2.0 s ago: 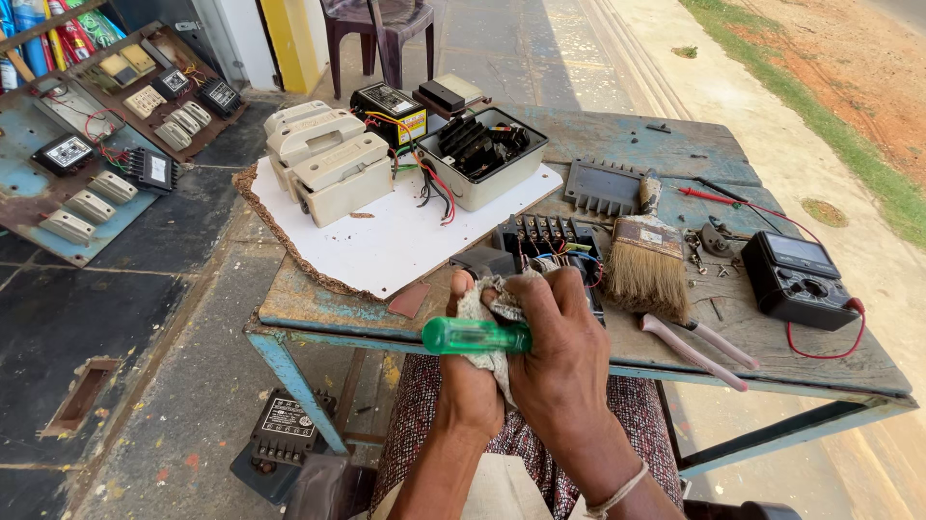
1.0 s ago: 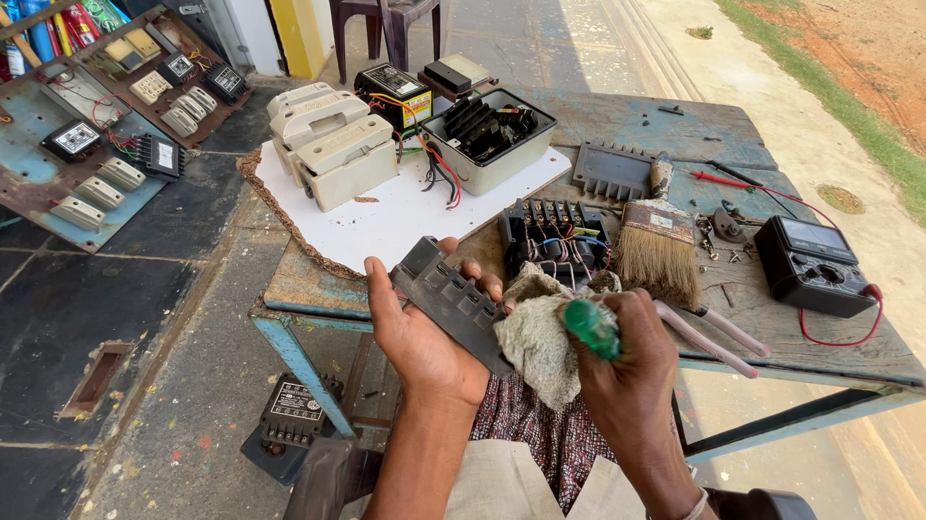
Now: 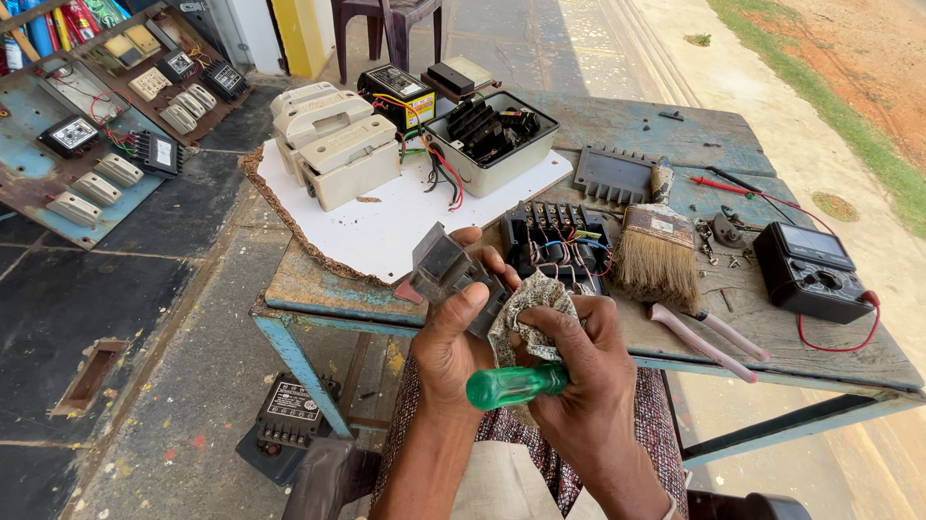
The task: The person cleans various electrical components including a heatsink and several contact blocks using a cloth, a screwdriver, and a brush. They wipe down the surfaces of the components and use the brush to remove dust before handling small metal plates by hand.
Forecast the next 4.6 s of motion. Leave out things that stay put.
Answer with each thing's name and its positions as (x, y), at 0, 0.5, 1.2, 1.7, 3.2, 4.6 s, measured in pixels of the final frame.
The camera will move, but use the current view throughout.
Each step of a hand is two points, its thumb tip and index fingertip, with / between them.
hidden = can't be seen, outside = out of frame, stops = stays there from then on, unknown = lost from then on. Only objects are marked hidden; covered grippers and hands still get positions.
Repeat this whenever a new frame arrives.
black plastic contact block: (460, 282) (468, 270) (473, 276) (476, 283) (448, 305) (515, 266)
patterned cleaning cloth: (530, 321) (554, 348) (607, 384) (583, 373) (507, 322) (545, 337)
green-handled screwdriver: (521, 384) (619, 373) (811, 386) (802, 427) (563, 358) (510, 418)
left hand: (479, 296)/(475, 234) (515, 324)/(468, 218) (517, 320)/(486, 229) (520, 323)/(487, 233) (365, 275)/(463, 260) (514, 296)/(520, 269)
right hand: (517, 348)/(531, 314) (567, 358)/(603, 300) (806, 304)/(688, 328) (732, 359)/(638, 359) (505, 348)/(512, 322) (540, 427)/(533, 390)

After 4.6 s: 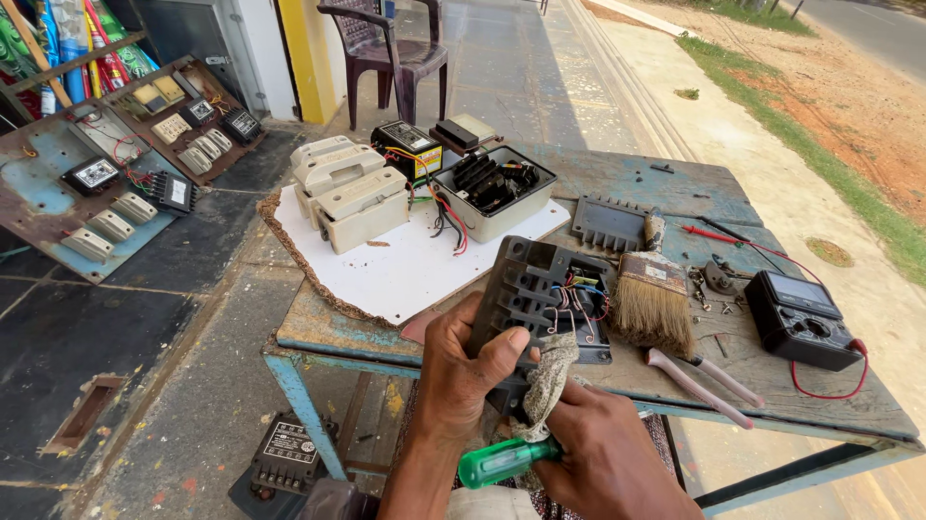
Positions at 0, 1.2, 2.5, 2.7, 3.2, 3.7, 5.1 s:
black plastic contact block: (518, 311) (461, 335) (547, 417) (535, 386) (540, 405) (538, 412) (552, 368)
patterned cleaning cloth: (547, 378) (664, 356) (593, 311) (602, 317) (615, 314) (630, 310) (676, 312)
green-handled screwdriver: (514, 459) (830, 338) (638, 314) (637, 333) (620, 341) (606, 344) (650, 397)
left hand: (518, 339)/(523, 313) (426, 324)/(495, 312) (547, 370)/(557, 342) (538, 362)/(550, 344) (546, 366)/(558, 349) (552, 371)/(564, 363) (565, 363)/(559, 284)
right hand: (544, 469)/(536, 431) (711, 340)/(710, 319) (558, 315)/(571, 289) (596, 315)/(588, 292) (590, 318)/(605, 298) (586, 324)/(611, 304) (618, 348)/(639, 306)

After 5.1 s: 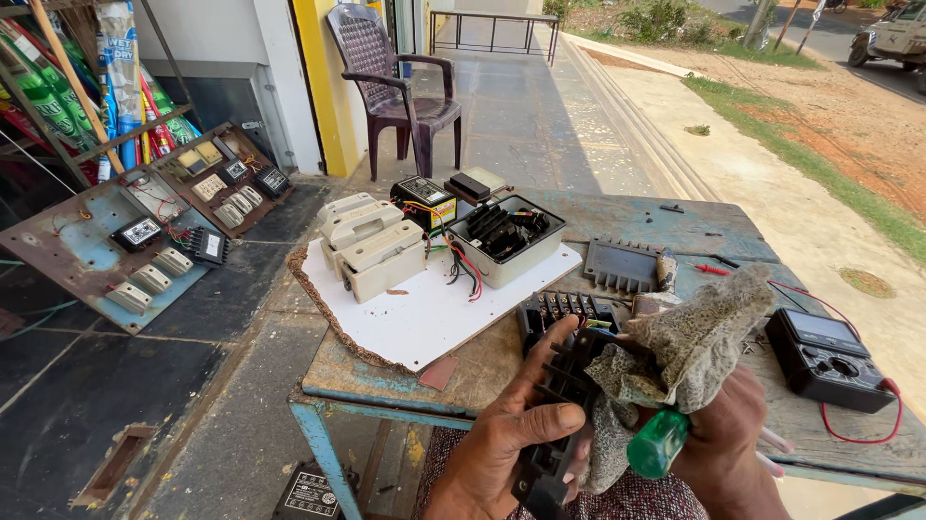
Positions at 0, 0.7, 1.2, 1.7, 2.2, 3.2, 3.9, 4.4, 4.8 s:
black plastic contact block: (561, 412) (569, 430) (544, 411) (542, 423) (509, 403) (524, 415) (533, 419) (523, 423) (509, 408)
patterned cleaning cloth: (680, 354) (652, 351) (624, 345) (628, 331) (634, 384) (573, 400) (567, 436) (560, 431) (558, 428)
green-handled screwdriver: (660, 441) (667, 410) (634, 392) (609, 377) (741, 331) (576, 395) (592, 396) (583, 406) (592, 407)
left hand: (572, 407)/(566, 327) (581, 401)/(585, 343) (551, 390)/(550, 335) (539, 386)/(549, 335) (481, 376)/(544, 357) (509, 374)/(535, 355) (521, 374)/(543, 359) (515, 382)/(536, 369) (485, 376)/(503, 365)
right hand: (626, 391)/(642, 349) (638, 375)/(649, 347) (621, 379)/(617, 357) (590, 365)/(604, 327) (675, 333)/(668, 328) (553, 417)/(560, 370) (554, 424)/(552, 399) (555, 419)/(551, 402) (560, 434)/(552, 410)

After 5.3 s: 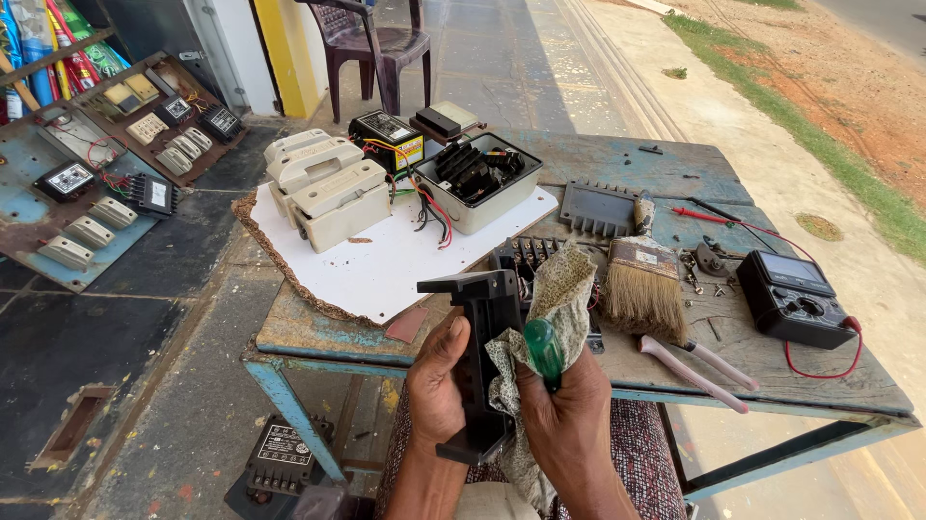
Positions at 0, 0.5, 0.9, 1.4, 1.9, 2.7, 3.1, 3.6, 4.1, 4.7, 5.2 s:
black plastic contact block: (482, 361) (493, 392) (507, 389) (535, 379) (521, 372) (480, 335) (497, 371) (527, 366) (501, 343) (486, 353) (488, 356)
patterned cleaning cloth: (543, 318) (523, 329) (524, 313) (563, 277) (572, 269) (574, 389) (540, 366) (567, 441) (538, 367) (587, 425) (541, 367)
green-handled screwdriver: (544, 351) (554, 264) (572, 243) (595, 271) (590, 281) (662, 330) (547, 312) (594, 365) (523, 411) (683, 370) (559, 382)
left hand: (458, 328)/(477, 312) (474, 333)/(497, 332) (483, 319)/(513, 331) (498, 314)/(515, 312) (489, 310)/(500, 319) (433, 281)/(491, 292) (479, 304)/(520, 291) (490, 301)/(541, 304) (477, 302)/(519, 300) (442, 294)/(491, 299) (448, 304)/(484, 286)
right hand: (527, 346)/(525, 334) (524, 269)/(529, 269) (534, 245)/(532, 255) (563, 270)/(571, 272) (555, 281)/(560, 282) (615, 335)/(602, 336) (528, 323)/(543, 293) (561, 393)/(562, 360) (529, 428)/(521, 394) (645, 395)/(632, 392) (545, 385)/(543, 371)

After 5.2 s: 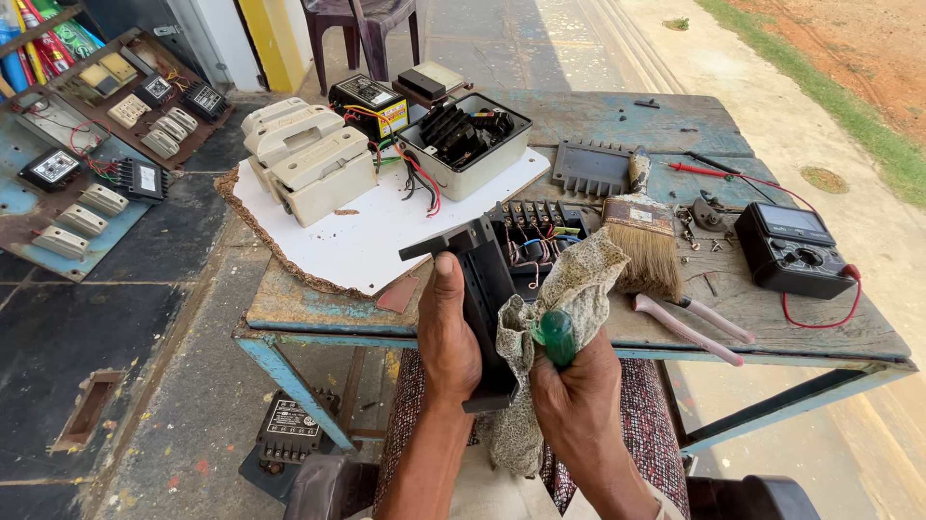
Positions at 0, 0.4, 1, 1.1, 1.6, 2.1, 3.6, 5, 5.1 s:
black plastic contact block: (483, 315) (502, 327) (547, 365) (549, 367) (521, 329) (545, 352) (568, 371) (550, 366) (558, 370)
patterned cleaning cloth: (538, 325) (560, 291) (588, 264) (583, 266) (569, 354) (592, 251) stops
green-handled screwdriver: (557, 339) (543, 318) (596, 205) (599, 208) (617, 307) (587, 258) (611, 216) (619, 220) (622, 211)
left hand: (438, 262)/(477, 244) (466, 272)/(504, 247) (540, 297)/(555, 276) (540, 297)/(555, 275) (487, 274)/(537, 269) (551, 311)/(565, 291) (592, 357)/(565, 253) (573, 338)/(559, 251) (583, 336)/(563, 255)
right hand: (542, 343)/(540, 329) (553, 335)/(549, 310) (589, 229)/(588, 218) (596, 235)/(595, 213) (581, 308)/(581, 313) (570, 261)/(556, 248) (584, 230)/(577, 227) (579, 232)/(575, 233) (586, 222)/(583, 225)

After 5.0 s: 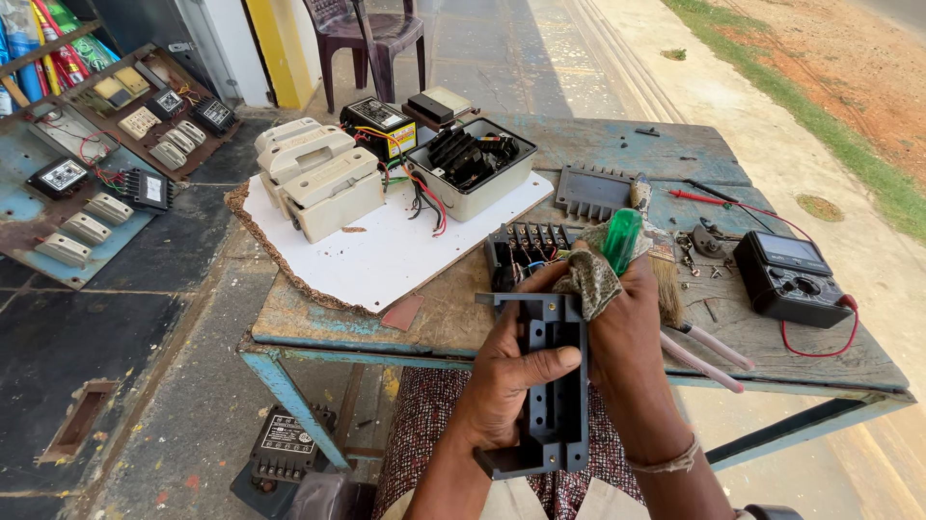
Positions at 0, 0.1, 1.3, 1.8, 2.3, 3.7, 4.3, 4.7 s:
black plastic contact block: (551, 384) (559, 389) (470, 323) (559, 370) (545, 341) (482, 335) (484, 349) (505, 368)
patterned cleaning cloth: (593, 277) (592, 270) (513, 427) (590, 320) (575, 348) (511, 365) (526, 379) (557, 346)
green-handled screwdriver: (619, 243) (623, 234) (541, 374) (621, 281) (607, 295) (549, 362) stops
left hand: (574, 358)/(561, 271) (584, 355)/(564, 275) (469, 284)/(453, 240) (576, 323)/(568, 266) (551, 298)/(546, 248) (478, 316)/(537, 258) (485, 323)/(511, 244) (512, 330)/(527, 243)
right hand: (581, 254)/(577, 254) (588, 244)/(584, 247) (519, 383)/(518, 340) (592, 288)/(588, 284) (577, 306)/(575, 285) (516, 370)/(520, 366) (540, 379)/(530, 356) (510, 374)/(524, 357)

